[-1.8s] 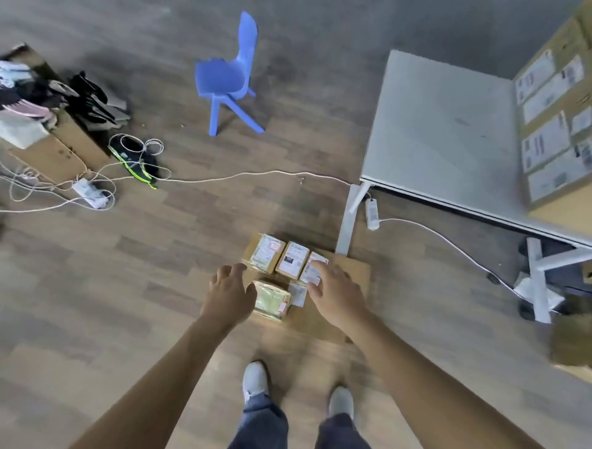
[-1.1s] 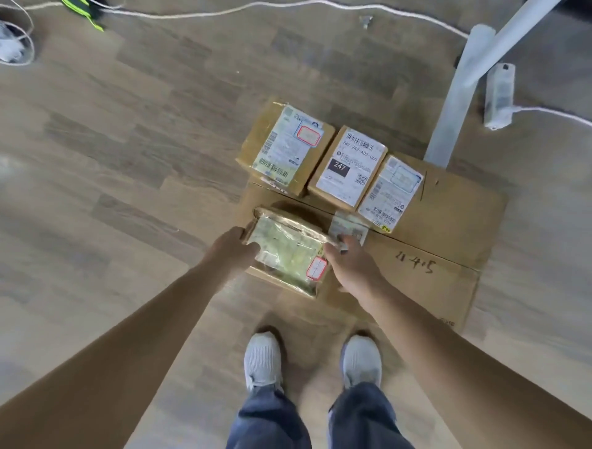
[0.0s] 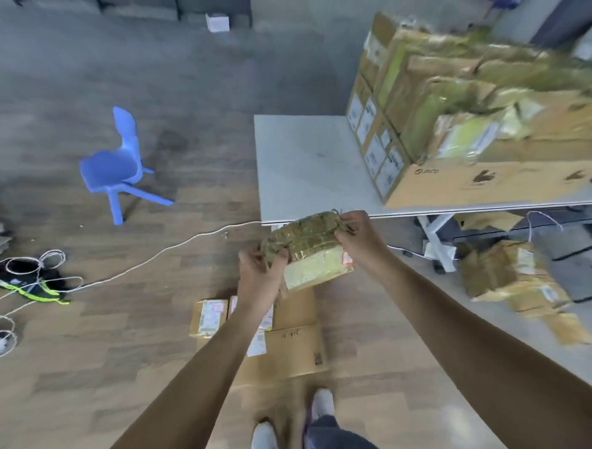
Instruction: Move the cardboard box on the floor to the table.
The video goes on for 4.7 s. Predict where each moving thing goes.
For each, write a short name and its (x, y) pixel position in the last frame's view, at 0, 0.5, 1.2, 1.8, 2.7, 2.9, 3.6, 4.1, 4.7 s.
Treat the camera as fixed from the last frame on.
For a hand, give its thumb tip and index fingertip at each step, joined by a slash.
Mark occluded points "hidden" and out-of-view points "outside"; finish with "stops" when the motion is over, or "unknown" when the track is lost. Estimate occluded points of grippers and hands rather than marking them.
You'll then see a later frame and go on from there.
crumpled box with yellow-green tape: (311, 252) (462, 211) (578, 166) (505, 132) (491, 136) (488, 136) (489, 136) (495, 133) (496, 132)
left hand: (287, 250)/(266, 253) (451, 224)/(449, 183) (580, 183)/(573, 127) (484, 132)/(481, 100) (472, 131)/(472, 112) (473, 130)/(473, 111) (477, 132)/(478, 100) (502, 134)/(506, 110) (508, 132)/(514, 106)
right hand: (339, 231)/(342, 219) (500, 189)/(499, 168) (589, 176)/(588, 122) (522, 136)/(519, 94) (521, 129)/(513, 106) (520, 127)/(512, 108) (529, 138)/(536, 105) (520, 136)/(524, 108) (522, 139)/(535, 100)

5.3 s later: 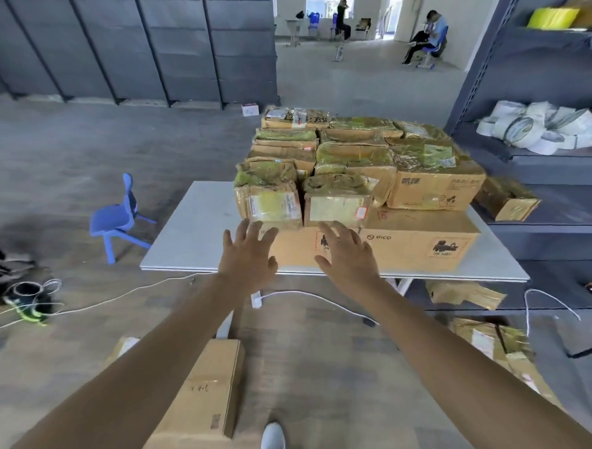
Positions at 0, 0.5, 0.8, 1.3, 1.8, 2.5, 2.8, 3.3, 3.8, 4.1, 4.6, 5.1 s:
brown box with white label and red sticker: hidden (125, 350) (125, 350) (125, 350) (125, 350) (119, 348) (95, 332) (77, 287) (154, 248) (233, 270) (349, 280) (411, 234)
left hand: (273, 255)/(275, 224) (172, 321)/(172, 291) (94, 334)/(95, 304) (83, 347)/(86, 327) (136, 372)/(123, 350) (128, 368)/(113, 350) (110, 349)/(94, 336) (61, 307)/(52, 288) (122, 250)/(125, 229) (204, 264)/(203, 237) (323, 263)/(313, 229) (397, 227)/(384, 193)
right hand: (318, 255)/(323, 220) (233, 304)/(235, 271) (162, 314)/(167, 285) (124, 338)/(132, 318) (156, 370)/(158, 354) (142, 361)/(145, 346) (101, 338)/(118, 323) (88, 284)/(120, 260) (166, 246)/(195, 219) (249, 266)/(276, 235) (370, 277)/(389, 238) (430, 234)/(445, 190)

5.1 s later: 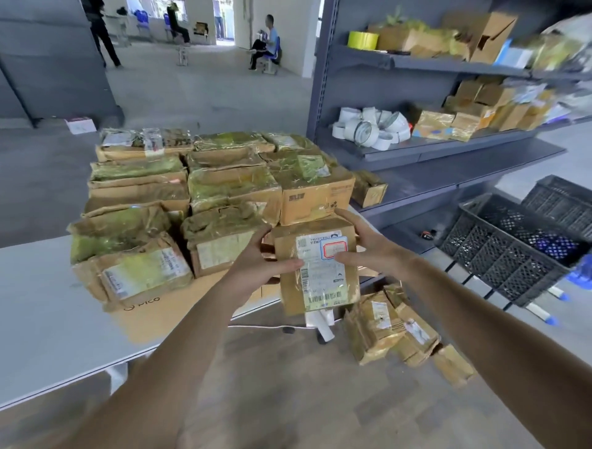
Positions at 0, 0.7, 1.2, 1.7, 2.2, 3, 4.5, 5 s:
brown box with white label and red sticker: (316, 265) (326, 208) (323, 205) (298, 214) (296, 215) (293, 217) (290, 223) (290, 223)
left hand: (303, 266)/(277, 226) (315, 218)/(280, 196) (313, 220)/(285, 178) (268, 231)/(255, 202) (268, 229)/(256, 195) (278, 227)/(267, 192) (217, 448)/(204, 398) outside
right hand: (333, 259)/(334, 212) (348, 220)/(340, 200) (332, 218)/(322, 174) (311, 222)/(300, 182) (309, 223)/(298, 183) (303, 222)/(294, 190) (268, 387)/(258, 337) outside

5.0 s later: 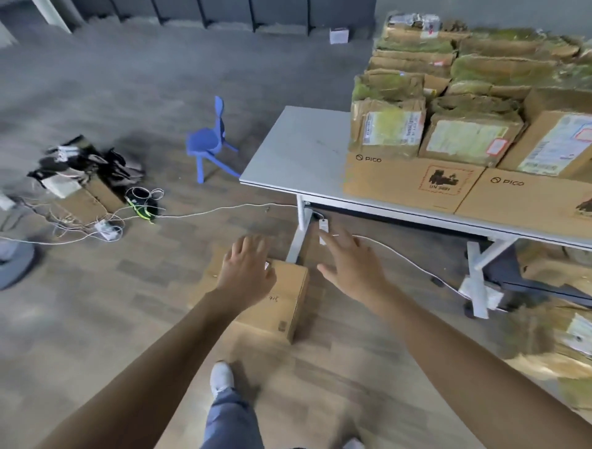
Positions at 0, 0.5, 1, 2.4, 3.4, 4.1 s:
small box with 247 label: (238, 262) (238, 262) (238, 262) (210, 212) (477, 265) outside
left hand: (270, 268)/(270, 236) (187, 241)/(188, 221) (217, 264)/(217, 253) (196, 217)/(197, 202) (447, 250)/(430, 208) outside
right hand: (320, 267)/(321, 234) (216, 241)/(224, 220) (229, 255)/(241, 240) (214, 214)/(232, 194) (492, 268)/(527, 216) outside

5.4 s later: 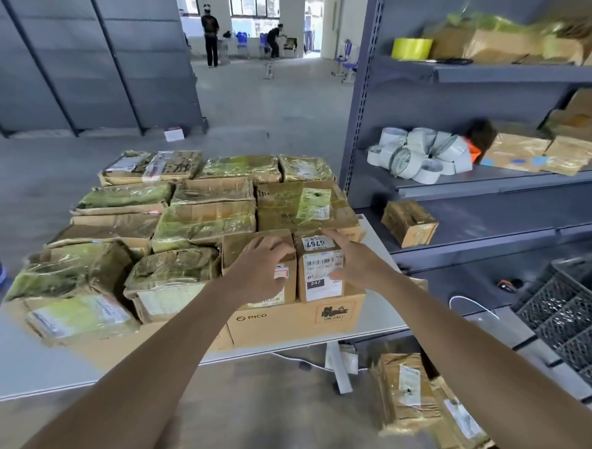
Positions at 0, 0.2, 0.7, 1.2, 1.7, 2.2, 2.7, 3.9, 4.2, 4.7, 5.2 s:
left hand: (285, 274)/(293, 247) (284, 276)/(294, 246) (295, 265)/(298, 242) (292, 272)/(306, 242) (291, 268)/(306, 240) (263, 329)/(274, 297) outside outside outside outside outside
right hand: (331, 276)/(319, 228) (329, 274)/(321, 228) (329, 239)/(334, 245) (331, 238)/(336, 235) (331, 249)/(342, 231) (317, 310)/(321, 286) (200, 448)/(202, 410) outside outside outside outside

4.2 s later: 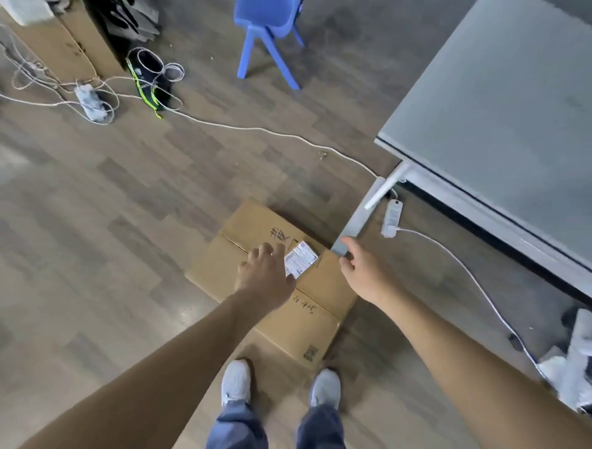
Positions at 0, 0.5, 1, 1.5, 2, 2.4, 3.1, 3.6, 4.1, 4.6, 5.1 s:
slim small box with white label: (299, 260) (299, 260) (293, 254) (330, 219) hidden hidden hidden hidden hidden hidden hidden
left hand: (291, 272)/(281, 244) (304, 280)/(286, 245) (301, 279)/(277, 253) (350, 291)/(288, 212) unknown
right hand: (343, 253)/(341, 235) (333, 272)/(329, 259) (340, 257)/(336, 243) (388, 210)/(393, 162) unknown

